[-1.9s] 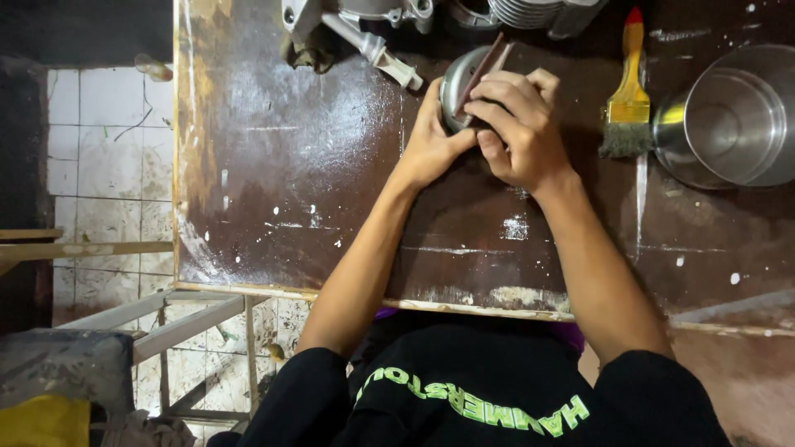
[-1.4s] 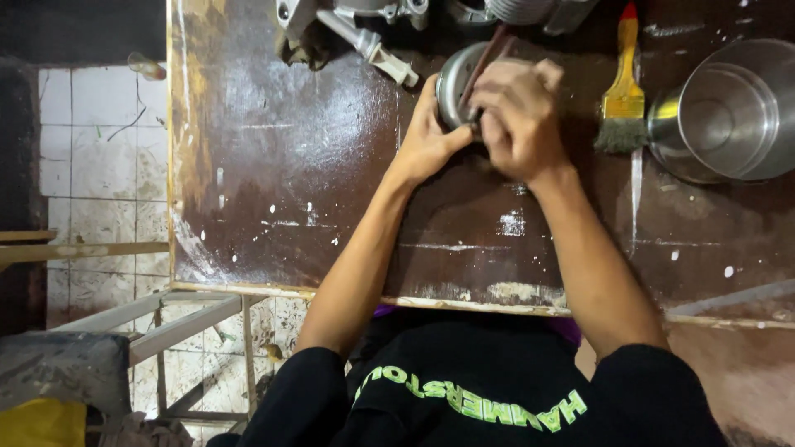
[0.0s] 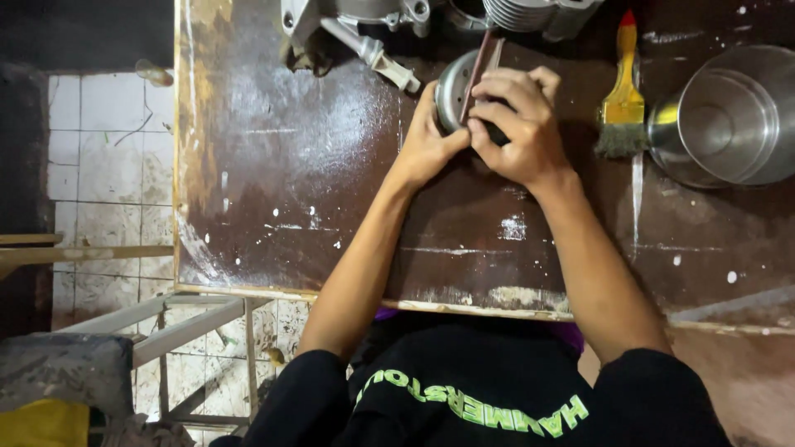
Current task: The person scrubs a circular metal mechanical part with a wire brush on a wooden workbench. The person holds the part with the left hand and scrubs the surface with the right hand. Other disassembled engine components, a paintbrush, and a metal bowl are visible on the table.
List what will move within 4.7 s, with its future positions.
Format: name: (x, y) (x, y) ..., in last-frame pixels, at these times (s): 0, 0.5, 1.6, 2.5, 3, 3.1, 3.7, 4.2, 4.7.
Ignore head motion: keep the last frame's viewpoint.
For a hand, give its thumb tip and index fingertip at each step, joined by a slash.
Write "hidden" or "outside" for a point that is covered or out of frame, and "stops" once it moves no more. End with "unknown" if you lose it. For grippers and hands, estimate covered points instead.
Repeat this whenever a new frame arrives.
flat reddish-brown abrasive scrubber: (479, 70) (484, 61) (492, 70) (485, 74) (497, 77) (498, 71) (495, 71) (494, 72) (488, 69)
left hand: (474, 129)/(460, 80) (472, 131)/(458, 80) (476, 133)/(459, 80) (480, 135)/(462, 81) (476, 136)/(461, 80) (479, 137)/(462, 78) (472, 132)/(461, 80) (454, 128)/(462, 81) (446, 126)/(459, 83)
right hand: (471, 122)/(476, 114) (484, 106)/(477, 95) (476, 113)/(479, 89) (465, 134)/(474, 105) (491, 102)/(488, 84) (490, 104)/(486, 91) (488, 102)/(487, 76) (478, 110)/(476, 86) (470, 121)/(477, 98)

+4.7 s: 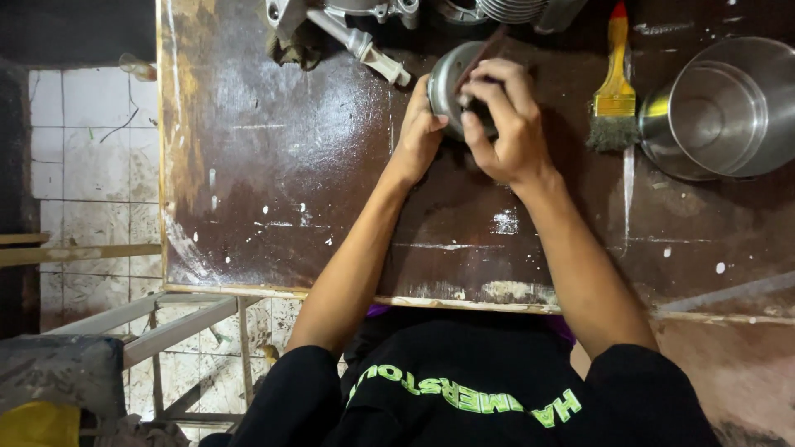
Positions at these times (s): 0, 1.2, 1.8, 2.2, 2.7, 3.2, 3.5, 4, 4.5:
round metal flywheel rotor: (467, 87) (468, 85) (471, 87) (466, 85) (470, 90) (478, 87) (476, 86) (483, 71) (484, 74)
flat reddish-brown abrasive scrubber: (479, 60) (479, 58) (488, 60) (481, 61) (484, 54) (499, 56) (486, 65) (498, 50) (495, 55)
left hand: (438, 118)/(450, 74) (445, 116)/(453, 78) (447, 118)/(453, 75) (441, 116)/(449, 73) (442, 113)/(454, 72) (452, 111)/(459, 71) (451, 111)/(461, 71) (459, 92)/(468, 57) (442, 63)/(469, 58)
right hand: (462, 113)/(469, 89) (464, 115)/(468, 93) (478, 97)/(479, 72) (457, 121)/(465, 100) (469, 102)/(482, 67) (484, 88)/(494, 61) (482, 91)/(486, 61) (485, 85)/(492, 48) (479, 100)/(488, 65)

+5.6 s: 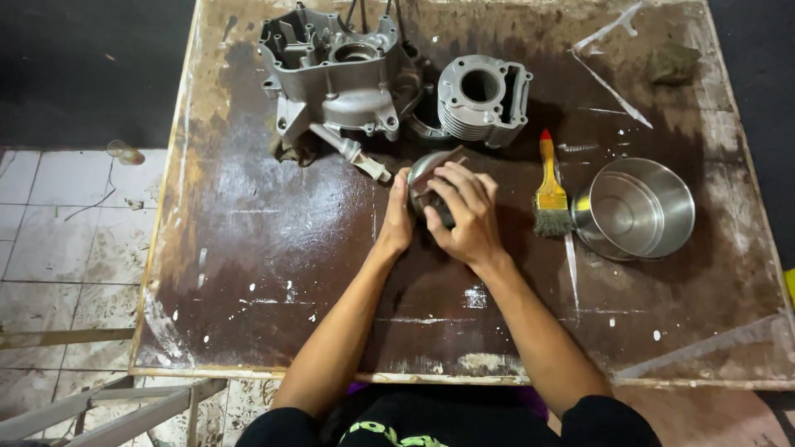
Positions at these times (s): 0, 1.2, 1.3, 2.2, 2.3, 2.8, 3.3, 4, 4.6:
right hand: (427, 206)/(433, 182) (452, 186)/(454, 169) (441, 201)/(443, 184) (436, 209)/(440, 178) (440, 199)/(443, 174) (431, 213)/(433, 184) (445, 197)/(449, 172) (436, 205)/(439, 182) (433, 201)/(440, 180)

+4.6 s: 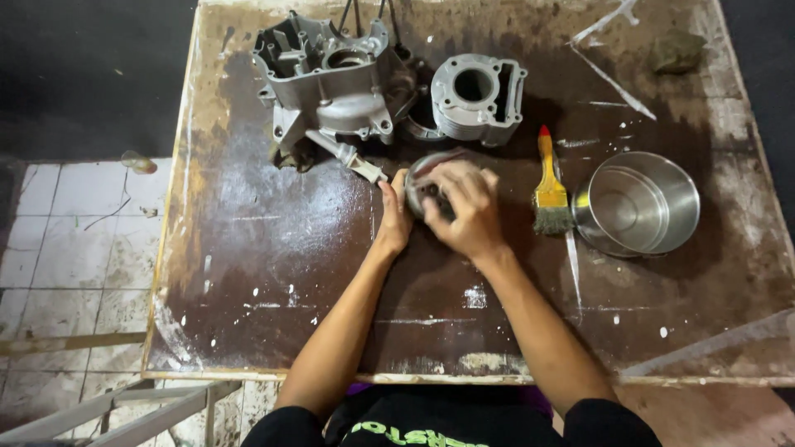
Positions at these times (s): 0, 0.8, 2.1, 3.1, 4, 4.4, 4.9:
round metal flywheel rotor: (436, 186) (433, 185) (423, 172) stops
flat reddish-brown abrasive scrubber: (437, 168) (433, 177) (441, 178) (439, 178) (454, 175) (432, 182) (450, 174)
left hand: (378, 184)/(423, 174) (376, 182)/(420, 175) (390, 177)/(404, 172) (387, 175)/(403, 166) (395, 177)/(406, 167) (383, 175)/(411, 166) (380, 173)/(415, 161)
right hand: (428, 199)/(434, 178) (426, 209)/(431, 189) (425, 205)/(439, 183) (435, 201)/(439, 184) (438, 201)/(450, 180) (422, 214)/(424, 194) (441, 200)/(446, 186)

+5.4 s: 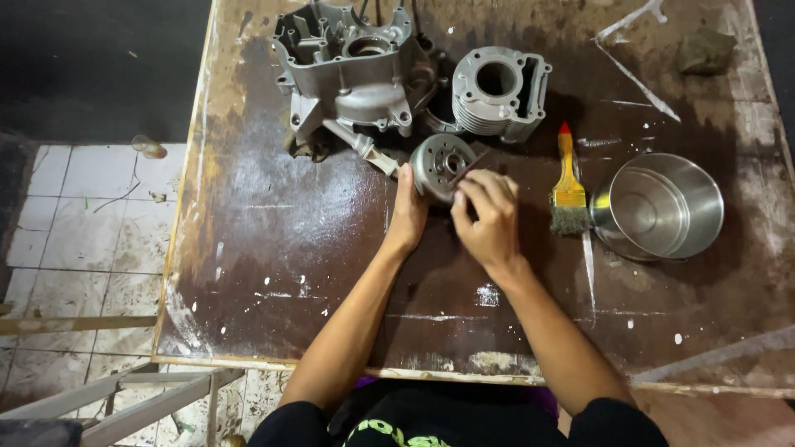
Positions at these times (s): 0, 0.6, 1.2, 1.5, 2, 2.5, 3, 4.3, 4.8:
flat reddish-brown abrasive scrubber: (468, 168) (461, 172) (463, 173) (460, 176) (456, 184) (462, 181) (466, 179) (456, 184) (452, 185)
left hand: (404, 168)/(432, 158) (401, 169)/(422, 155) (402, 167)/(427, 157) (400, 166)/(427, 156) (401, 173)/(421, 171) (413, 177)/(421, 164) (414, 176)/(421, 163) (422, 186)/(426, 168) (422, 188)/(425, 167)
right hand: (460, 194)/(462, 184) (447, 203)/(451, 183) (455, 193)/(459, 180) (451, 198)/(455, 182) (448, 205)/(452, 192) (453, 193)/(459, 183) (449, 195)/(458, 181) (442, 208)/(448, 192) (441, 208)/(447, 196)

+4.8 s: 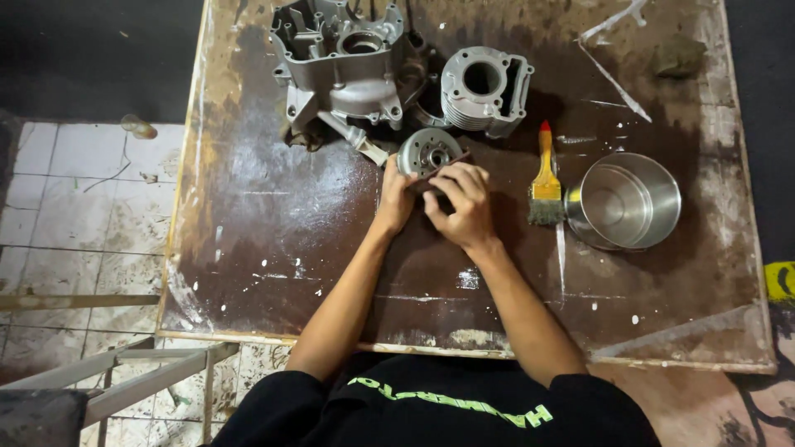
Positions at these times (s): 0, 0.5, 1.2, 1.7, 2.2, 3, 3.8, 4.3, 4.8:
flat reddish-brown abrasive scrubber: (439, 170) (443, 158) (439, 152) (413, 162) (419, 172) (421, 172) (447, 150) stops
left hand: (410, 174)/(413, 153) (412, 172)/(415, 156) (410, 171)/(416, 154) (392, 165)/(414, 152) (384, 161)/(414, 160) (393, 162)/(416, 162) (402, 160)/(418, 154) (402, 160)/(415, 154) (432, 172)/(415, 155)
right hand: (428, 192)/(434, 181) (437, 189)/(441, 167) (428, 184)/(438, 161) (415, 187)/(422, 152) (420, 185)/(420, 173) (431, 184)/(426, 173) (448, 169)/(449, 149) (455, 175)/(451, 149) (452, 185)/(448, 150)

